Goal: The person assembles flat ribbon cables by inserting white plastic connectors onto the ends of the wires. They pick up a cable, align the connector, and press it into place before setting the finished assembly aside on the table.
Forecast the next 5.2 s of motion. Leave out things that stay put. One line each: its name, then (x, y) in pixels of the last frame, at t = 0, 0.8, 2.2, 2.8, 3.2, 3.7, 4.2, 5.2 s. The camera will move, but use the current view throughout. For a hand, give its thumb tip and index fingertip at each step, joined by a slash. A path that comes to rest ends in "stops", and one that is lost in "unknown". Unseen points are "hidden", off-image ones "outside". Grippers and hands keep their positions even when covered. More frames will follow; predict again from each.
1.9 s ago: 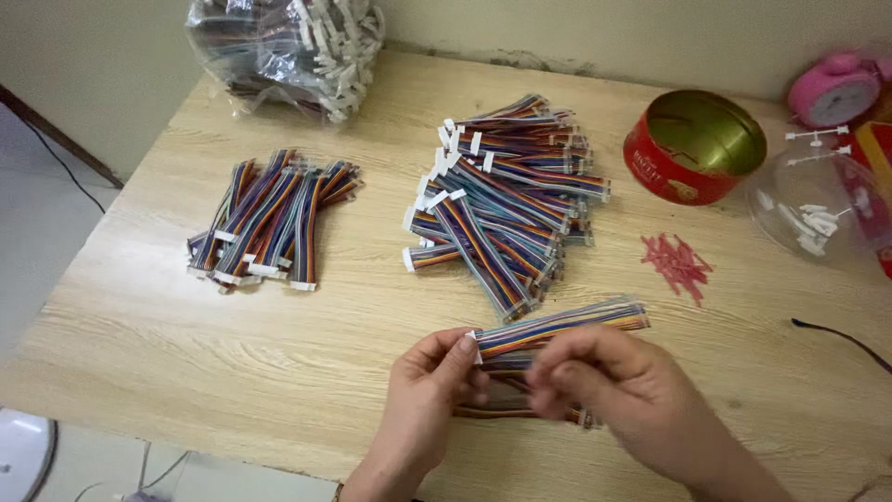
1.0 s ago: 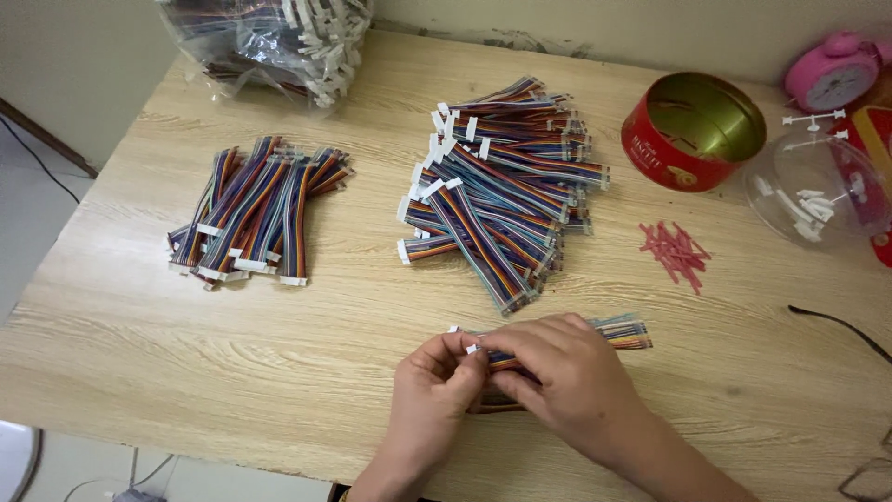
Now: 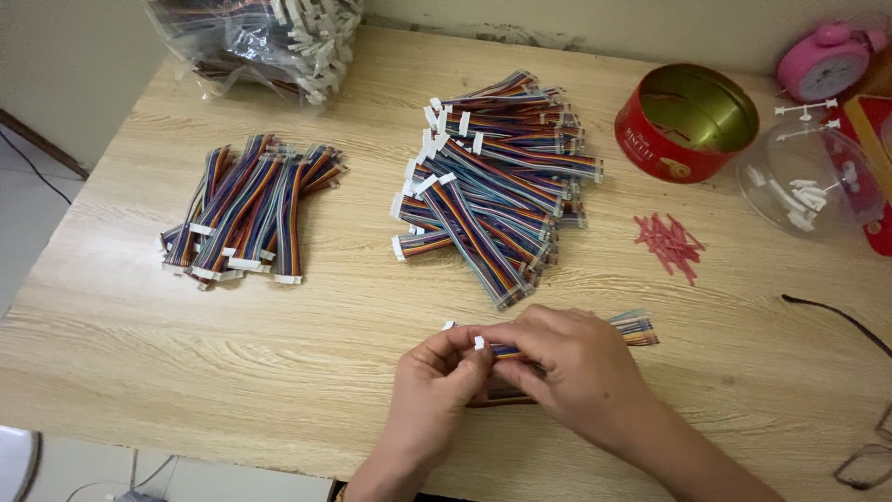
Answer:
rainbow ribbon cable with white connector: (566, 340) (581, 334) (563, 342) (568, 340) (567, 342) (569, 344) (507, 316) (508, 314)
rainbow ribbon cable with white connector: (466, 243) (466, 243) (466, 243) (466, 243) (466, 243) (466, 243) (466, 243) (531, 136)
left hand: (485, 349)/(493, 340) (480, 346)/(491, 334) (473, 339)/(470, 309) (486, 346)/(477, 309) (484, 342)/(475, 310) (483, 344)/(471, 311) (448, 322)/(436, 303) (420, 325)/(408, 304)
right hand: (499, 373)/(482, 332) (501, 372)/(503, 336) (499, 367)/(490, 325) (505, 368)/(492, 330) (502, 367)/(490, 325) (497, 375)/(487, 332) (511, 312)/(505, 278) (529, 111)/(514, 96)

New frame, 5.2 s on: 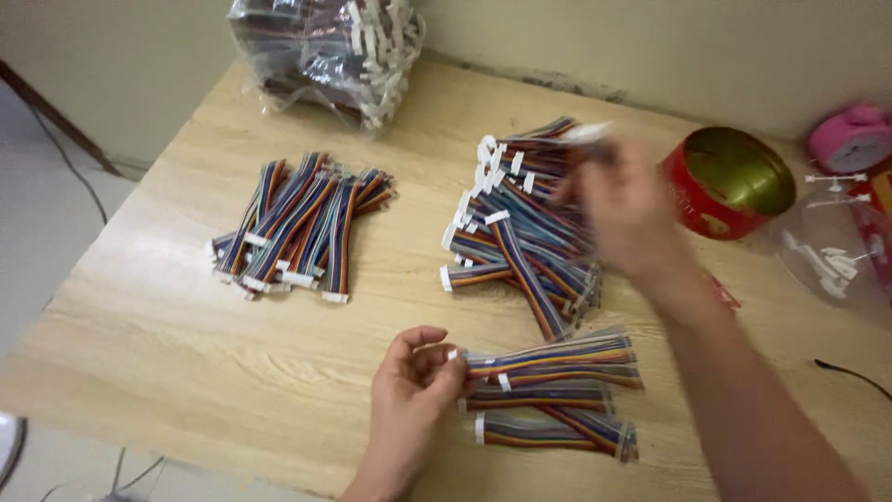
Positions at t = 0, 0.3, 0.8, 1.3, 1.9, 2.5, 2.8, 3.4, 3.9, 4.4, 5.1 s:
rainbow ribbon cable with white connector: (544, 356) (551, 372) (580, 374) (573, 367) (577, 372) (572, 370) (574, 368) (574, 370) (563, 380) (576, 382) (574, 374)
rainbow ribbon cable with white connector: (591, 188) (602, 397) (633, 407) (633, 416) (632, 416) (623, 398) (628, 401) (613, 410) (623, 400) (620, 423) (604, 418)
small red plastic strip: hidden hidden hidden (524, 411) (527, 414) (515, 389) (521, 396) (510, 393) (514, 387) hidden hidden
left hand: (455, 358)/(443, 335) (488, 366)/(474, 341) (515, 395)/(503, 369) (518, 414)/(520, 394) (523, 418)/(527, 403) (508, 384)/(514, 370) (511, 389)/(519, 374) (501, 387)/(507, 373) (502, 376)/(511, 365) (515, 410)/(522, 399) (504, 409)/(509, 396)
right hand: (590, 164)/(575, 149) (564, 396)/(570, 393) (547, 403)/(567, 399) (551, 419)/(563, 410) (545, 423)/(560, 417) (539, 394)/(556, 393) (542, 400)/(563, 400) (536, 401)/(549, 401) (542, 392)/(557, 394) (540, 421)/(558, 421) (524, 416)/(538, 410)

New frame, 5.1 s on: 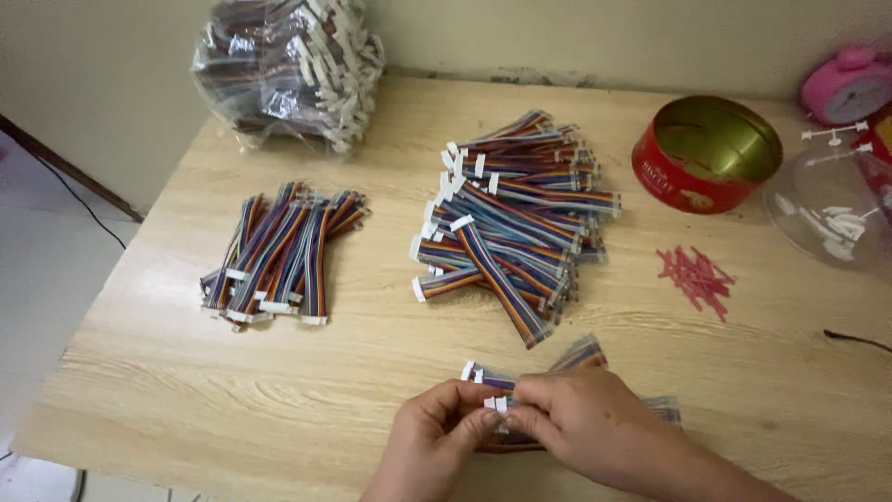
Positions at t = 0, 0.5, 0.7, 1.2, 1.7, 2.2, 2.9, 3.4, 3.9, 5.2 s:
rainbow ribbon cable with white connector: (555, 371) (533, 362) stops
rainbow ribbon cable with white connector: (591, 413) (745, 285) (738, 290) (742, 282) (689, 365) (577, 402) (634, 382) (749, 477) (586, 435) (594, 428)
rainbow ribbon cable with white connector: hidden (505, 227) (512, 224) (511, 255) (544, 314) (553, 339) (547, 365) (567, 396) (612, 374) (616, 366)
small red plastic strip: hidden hidden hidden hidden hidden (509, 371) hidden hidden hidden (519, 399)
left hand: (490, 412)/(496, 398) (465, 246)/(455, 221) (466, 234)/(461, 223) (453, 239)/(446, 223) (459, 344)/(466, 329) (478, 373)/(472, 344) (482, 380)/(472, 347) (475, 358)/(477, 339) (498, 390)/(491, 359) (505, 395)/(505, 364)
right hand: (507, 418)/(523, 410) (685, 258)/(697, 256) (659, 275)/(670, 278) (688, 265)/(684, 269) (622, 353)/(606, 320) (541, 406)/(514, 350) (591, 372)/(597, 297) (666, 436)/(663, 430) (557, 448)/(511, 371) (546, 444)/(522, 383)

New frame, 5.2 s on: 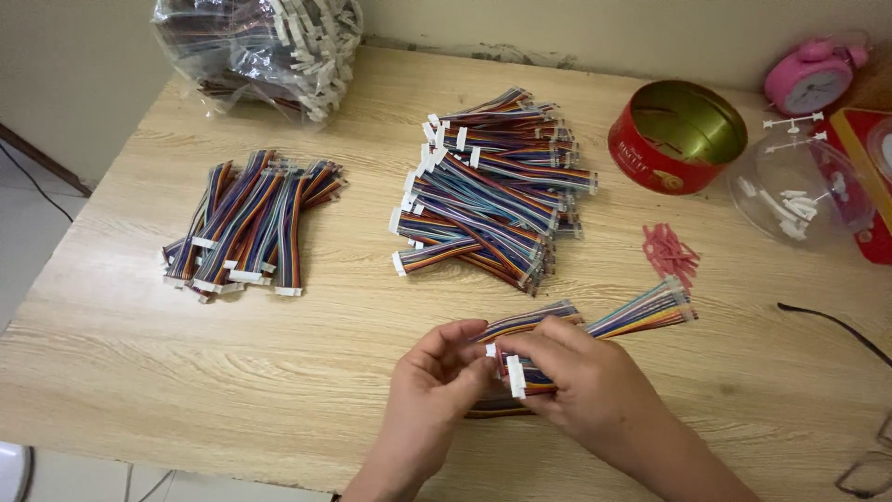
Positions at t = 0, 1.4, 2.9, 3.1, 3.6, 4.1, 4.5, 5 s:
rainbow ribbon cable with white connector: (571, 386) (561, 395) (575, 388) (576, 380) (603, 363) (592, 365) (629, 342) (724, 288)
rainbow ribbon cable with white connector: (592, 328) (581, 347) (571, 334) (574, 325) (551, 316) (540, 318) (522, 349) (524, 347)
left hand: (485, 359)/(485, 330) (486, 363)/(473, 335) (477, 355)/(461, 322) (475, 350)/(462, 320) (472, 357)/(464, 325) (488, 370)/(489, 347) (470, 357)/(468, 339) (422, 185)/(410, 170)
right hand: (525, 403)/(503, 345) (516, 409)/(492, 350) (498, 390)/(488, 348) (506, 391)/(494, 337) (510, 368)/(533, 358) (509, 376)/(532, 374) (564, 347)/(569, 343) (682, 270)/(687, 261)

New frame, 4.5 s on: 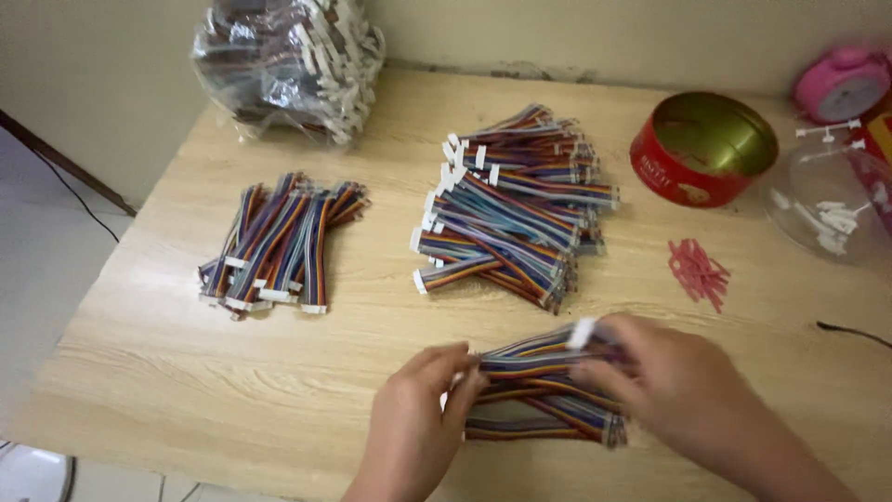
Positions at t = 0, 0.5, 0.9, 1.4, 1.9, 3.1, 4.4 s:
rainbow ribbon cable with white connector: (641, 363) (741, 303) (733, 282) (721, 274) (743, 267) (686, 359) (623, 416)
rainbow ribbon cable with white connector: hidden (492, 218) (491, 214) (461, 206) (416, 183) (529, 323) (564, 337)
left hand: (479, 379)/(477, 360) (430, 205)/(417, 190) (428, 195)/(408, 187) (399, 175)/(396, 170) (411, 145)/(395, 136) (436, 348)/(446, 330) (481, 365)/(493, 352)
right hand: (575, 368)/(580, 363) (696, 285)/(701, 275) (670, 262)/(690, 267) (662, 254)/(676, 263) (684, 245)/(691, 220) (640, 315)/(627, 308) (574, 381)/(564, 354)

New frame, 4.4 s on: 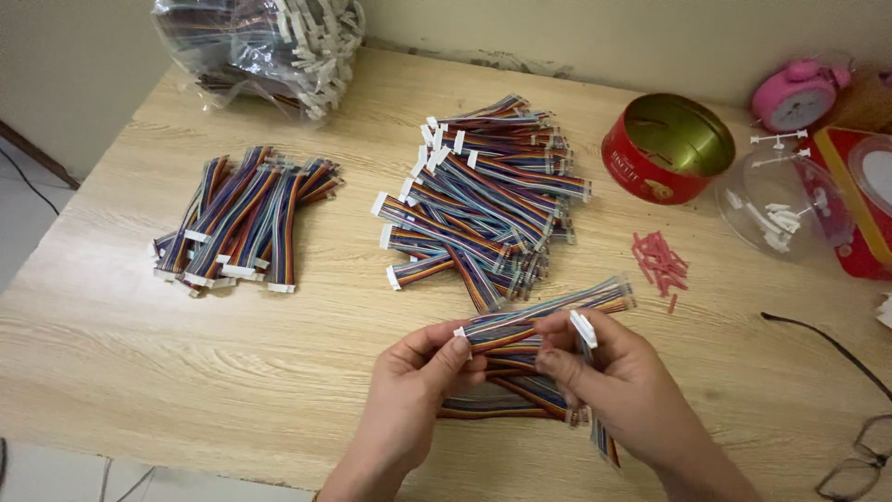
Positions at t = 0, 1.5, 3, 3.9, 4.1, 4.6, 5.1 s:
rainbow ribbon cable with white connector: (596, 390) (560, 386) (577, 405) (570, 409) (562, 408) (566, 396) (571, 393)
rainbow ribbon cable with white connector: (544, 315) (578, 341) (604, 352) (599, 358) (587, 359) (583, 347) (588, 347)
left hand: (462, 341)/(473, 330) (487, 360)/(470, 321) (488, 368)/(477, 326) (494, 367)/(469, 322) (490, 362)/(475, 329) stops
right hand: (551, 357)/(542, 332) (512, 395)/(498, 334) (529, 406)/(502, 353) (524, 408)/(501, 354) (526, 398)/(491, 347) (517, 407)/(497, 346) (527, 405)/(500, 342)

